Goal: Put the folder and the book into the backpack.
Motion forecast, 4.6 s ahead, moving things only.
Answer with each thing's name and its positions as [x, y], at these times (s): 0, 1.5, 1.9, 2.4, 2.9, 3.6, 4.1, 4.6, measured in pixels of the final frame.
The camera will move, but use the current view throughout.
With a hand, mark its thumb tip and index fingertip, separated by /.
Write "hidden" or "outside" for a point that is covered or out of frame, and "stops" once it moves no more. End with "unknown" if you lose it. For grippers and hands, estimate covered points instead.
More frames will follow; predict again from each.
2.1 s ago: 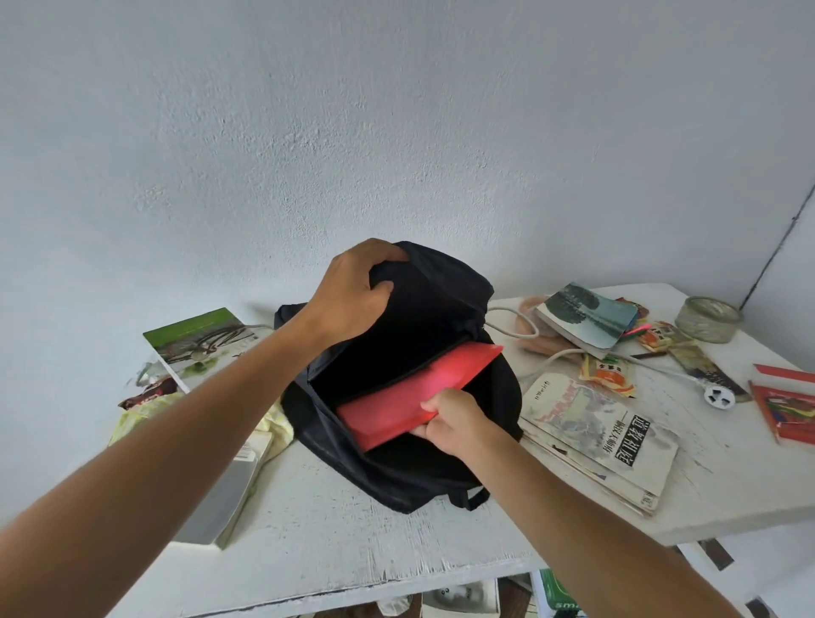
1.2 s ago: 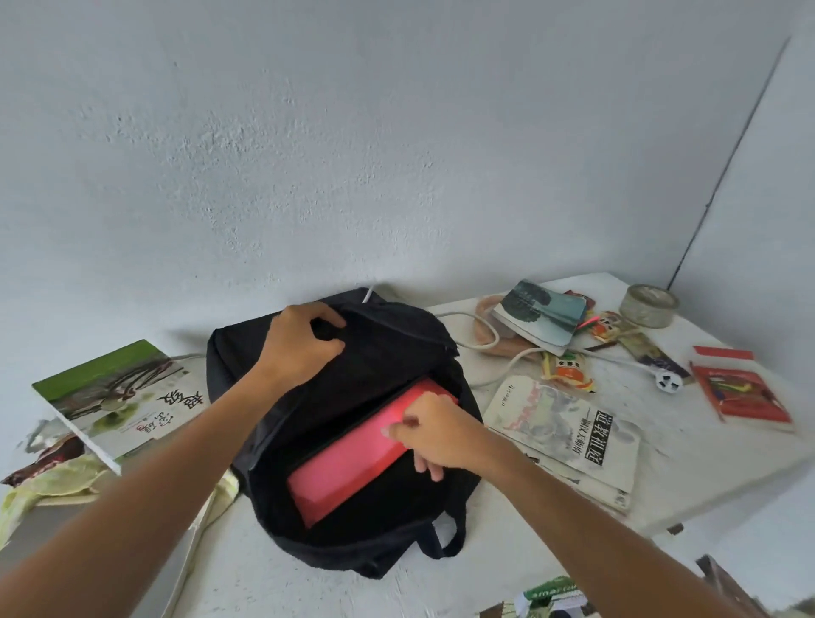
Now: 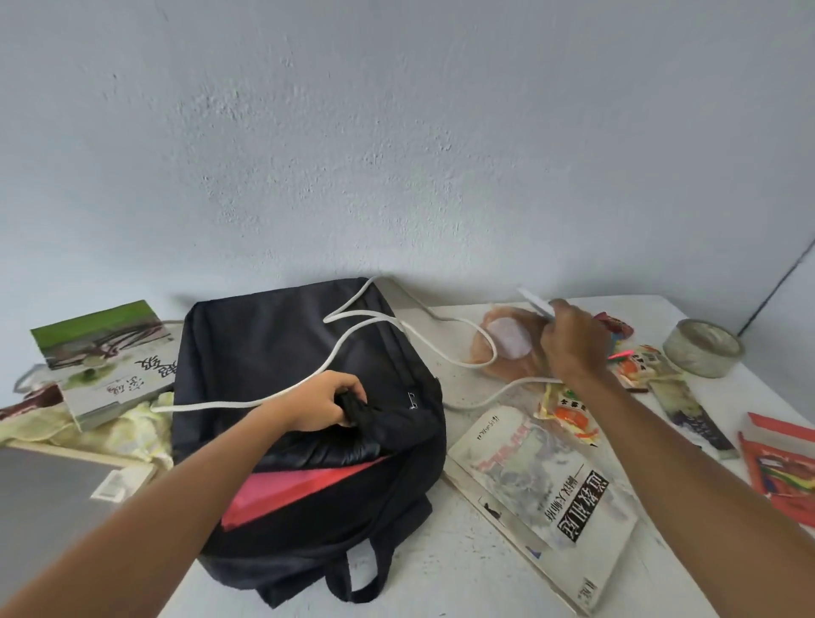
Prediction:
black backpack: [309, 420] [274, 424] [275, 432] [306, 420] stops
teal book with tree cover: [540, 306] [314, 366] [320, 364] hidden hidden hidden hidden hidden
worn white book with black title strip: [541, 497] [541, 497] [541, 497] [541, 497] [529, 504] [518, 521] [521, 533] [523, 529]
left hand: [343, 423]/[360, 410] [261, 279]/[271, 275] [266, 320]/[276, 315] [310, 339]/[314, 336] [345, 385]/[354, 379] stops
right hand: [560, 320]/[557, 310] [344, 386]/[313, 371] [350, 371]/[343, 364] [381, 412]/[365, 414] [506, 487]/[538, 447] [535, 466]/[532, 449] [515, 491]/[531, 459] [539, 495]/[489, 434]

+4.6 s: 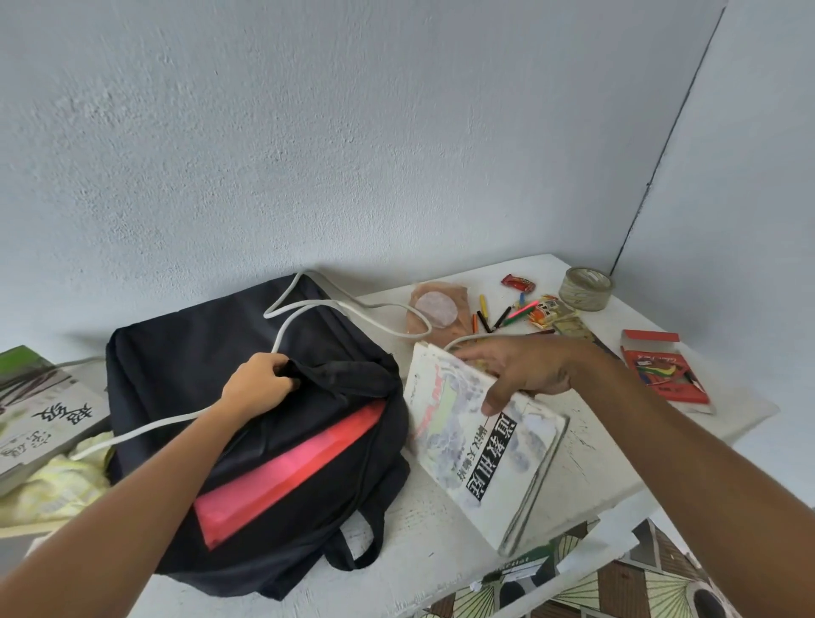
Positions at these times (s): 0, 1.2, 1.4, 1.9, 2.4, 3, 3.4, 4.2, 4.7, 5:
black backpack: [257, 427] [235, 419] [235, 423] [230, 425] [230, 428] [239, 428] [252, 414] [288, 414] stops
worn white book with black title strip: [484, 443] [267, 386] [258, 378] [260, 364] [271, 353] [281, 354] hidden hidden hidden hidden
left hand: [296, 382]/[303, 375] [191, 251]/[212, 244] [199, 252]/[219, 245] [207, 254]/[226, 244] [209, 269]/[228, 257] [227, 289]/[244, 282] [330, 354]/[335, 356] [411, 377]/[418, 353] [213, 537]/[214, 507] outside
right hand: [490, 422]/[440, 386] [315, 353]/[303, 339] [283, 418]/[248, 399] [275, 394]/[222, 385] [271, 386]/[233, 386] [267, 404]/[227, 388] [353, 416]/[337, 410] [524, 353]/[514, 354] [250, 438]/[230, 426] [217, 564]/[208, 481]

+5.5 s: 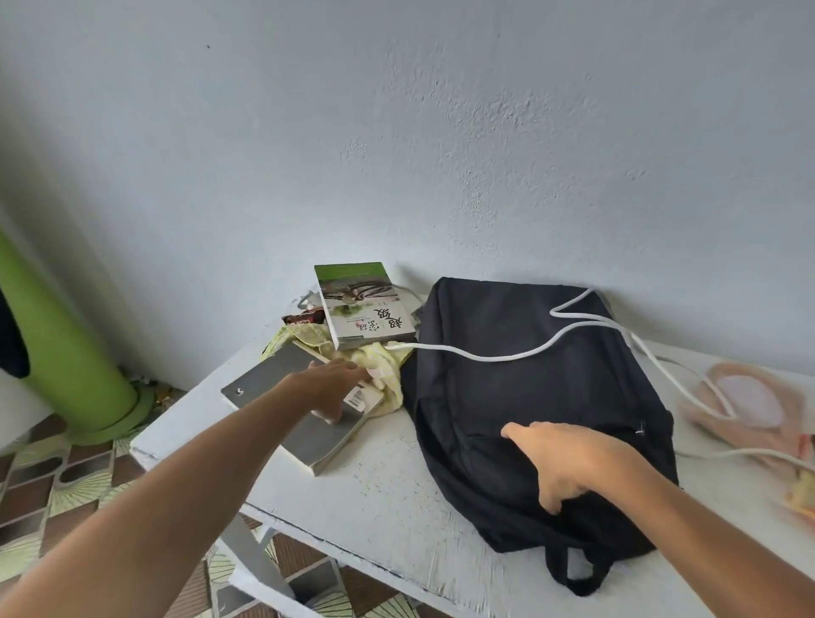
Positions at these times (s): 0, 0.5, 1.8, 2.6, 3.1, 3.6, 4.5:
black backpack: [537, 414] [538, 415] [563, 414] [553, 413] [558, 419] [559, 413] [544, 402]
thick gray book: [302, 405] [291, 402] [646, 412] [603, 378] [604, 367] hidden hidden
left hand: [333, 416]/[362, 377] [312, 379]/[330, 358] [522, 358]/[535, 357] [560, 408]/[531, 348] [561, 372]/[532, 347] [509, 400]/[506, 420] [360, 328]/[359, 326]
right hand: [555, 513]/[510, 440] [573, 499]/[552, 466] [582, 278]/[576, 292] [586, 265]/[583, 282] [572, 283]/[573, 300] [537, 306]/[541, 322] [535, 310]/[539, 326]

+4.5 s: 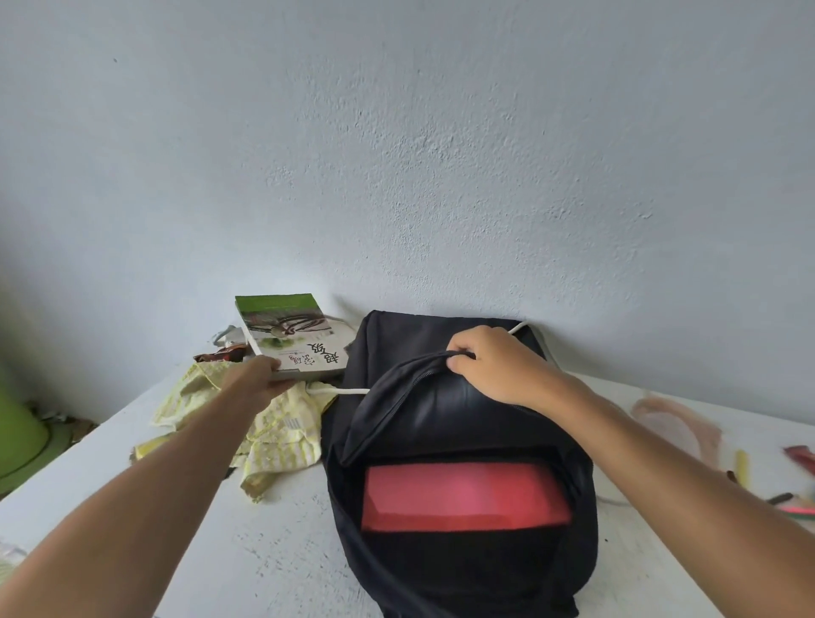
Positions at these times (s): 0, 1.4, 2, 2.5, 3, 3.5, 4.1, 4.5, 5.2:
black backpack: [458, 459] [464, 430] [460, 456] [461, 442] [458, 452] [459, 470] stops
green and white book: [292, 335] [472, 487] [530, 446] [534, 454] [531, 445] [515, 409] [507, 404] [506, 419] hidden
left hand: [279, 369]/[277, 367] [386, 459]/[403, 464] [479, 466]/[477, 459] [478, 482]/[479, 471] [474, 446]/[480, 433] [473, 364]/[479, 361] [497, 413]/[466, 384] [490, 404]/[457, 391] [558, 580]/[567, 520]
right hand: [451, 357]/[455, 373] [482, 293]/[478, 302] [504, 326]/[493, 335] [505, 310]/[501, 325] [505, 337]/[498, 348] [503, 364]/[498, 373] [504, 345]/[497, 352] [473, 352]/[468, 356] [489, 418]/[499, 426]

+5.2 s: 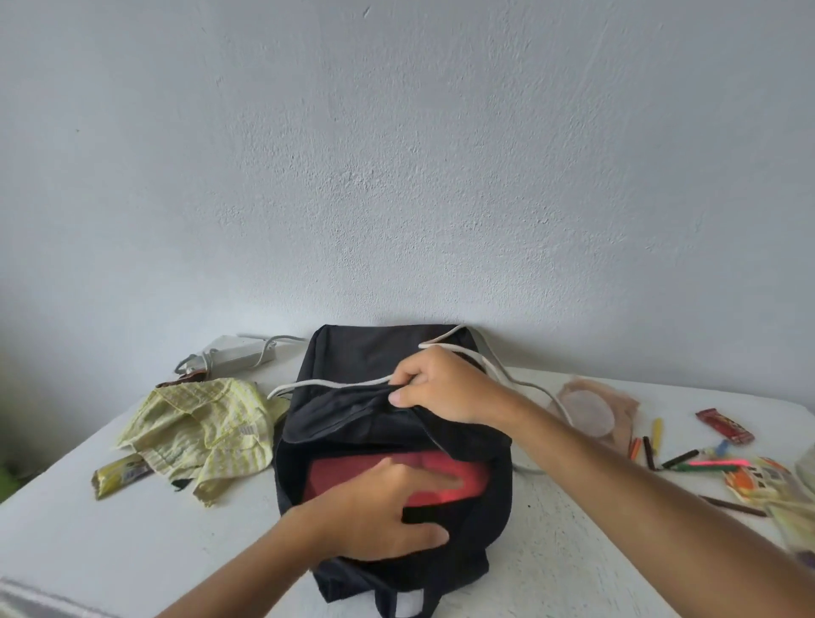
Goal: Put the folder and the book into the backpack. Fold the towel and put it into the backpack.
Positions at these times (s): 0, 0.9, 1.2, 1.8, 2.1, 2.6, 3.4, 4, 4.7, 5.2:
black backpack: [395, 459] [401, 450] [401, 452] [398, 440] stops
yellow striped towel: [204, 433] [204, 433] [204, 433] [204, 433] [190, 439] [175, 437] [155, 356] [174, 411] [107, 358] [114, 379]
left hand: [446, 529]/[462, 482] [364, 537]/[362, 505] [362, 540]/[359, 508] [279, 520]/[300, 501] [162, 499]/[174, 491] [143, 434]/[152, 426] [77, 365]/[103, 363] [114, 300]/[148, 312] [41, 276]/[20, 289] [62, 286]/[50, 298]
right hand: [387, 400]/[392, 404] [399, 551]/[407, 543] [402, 554]/[409, 547] [303, 501]/[296, 503] [257, 439]/[247, 406] [226, 413]/[218, 414] [224, 234]/[212, 224] [241, 257]/[243, 246] [182, 354]/[188, 372] [154, 375]/[159, 356]

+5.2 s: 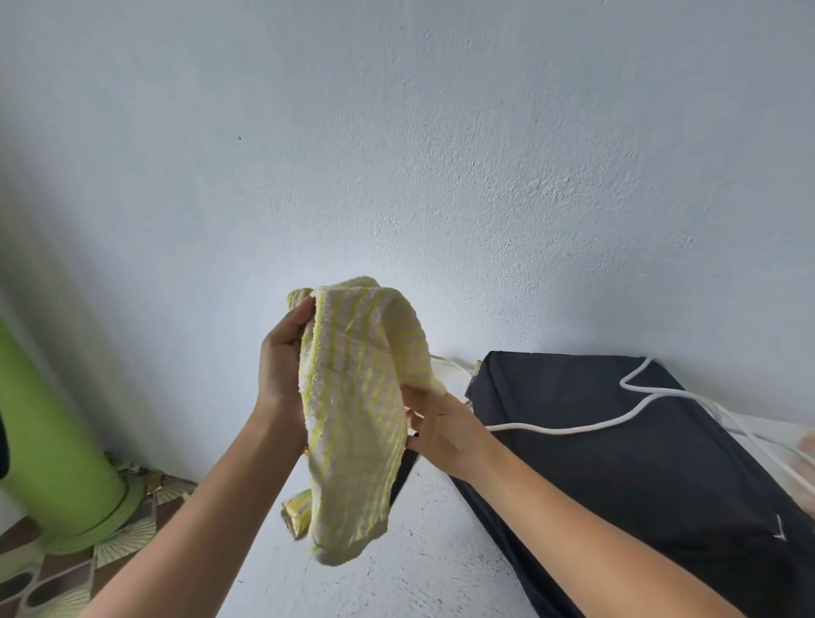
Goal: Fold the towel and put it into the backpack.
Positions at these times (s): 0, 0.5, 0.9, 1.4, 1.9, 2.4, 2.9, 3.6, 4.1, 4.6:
yellow striped towel: [357, 408] [394, 372] [407, 382] [413, 359] [402, 303] [401, 353] [402, 346] [407, 367] [374, 394] [401, 458]
left hand: [322, 304]/[339, 322] [322, 326]/[333, 325] [317, 326]/[324, 327] [305, 315]/[303, 296] [254, 248]/[259, 241] [391, 213]/[392, 219] [390, 219]/[379, 179] [356, 331]/[357, 345] [332, 309]/[323, 313] [363, 451]/[367, 441]
right hand: [395, 405]/[388, 382] [490, 291]/[475, 298] [487, 306]/[496, 278] [518, 281]/[520, 272] [549, 224]/[552, 215] [427, 222]/[413, 218] [419, 223]/[419, 216] [420, 274]/[421, 256] [432, 315]/[429, 309] [459, 460]/[462, 446]

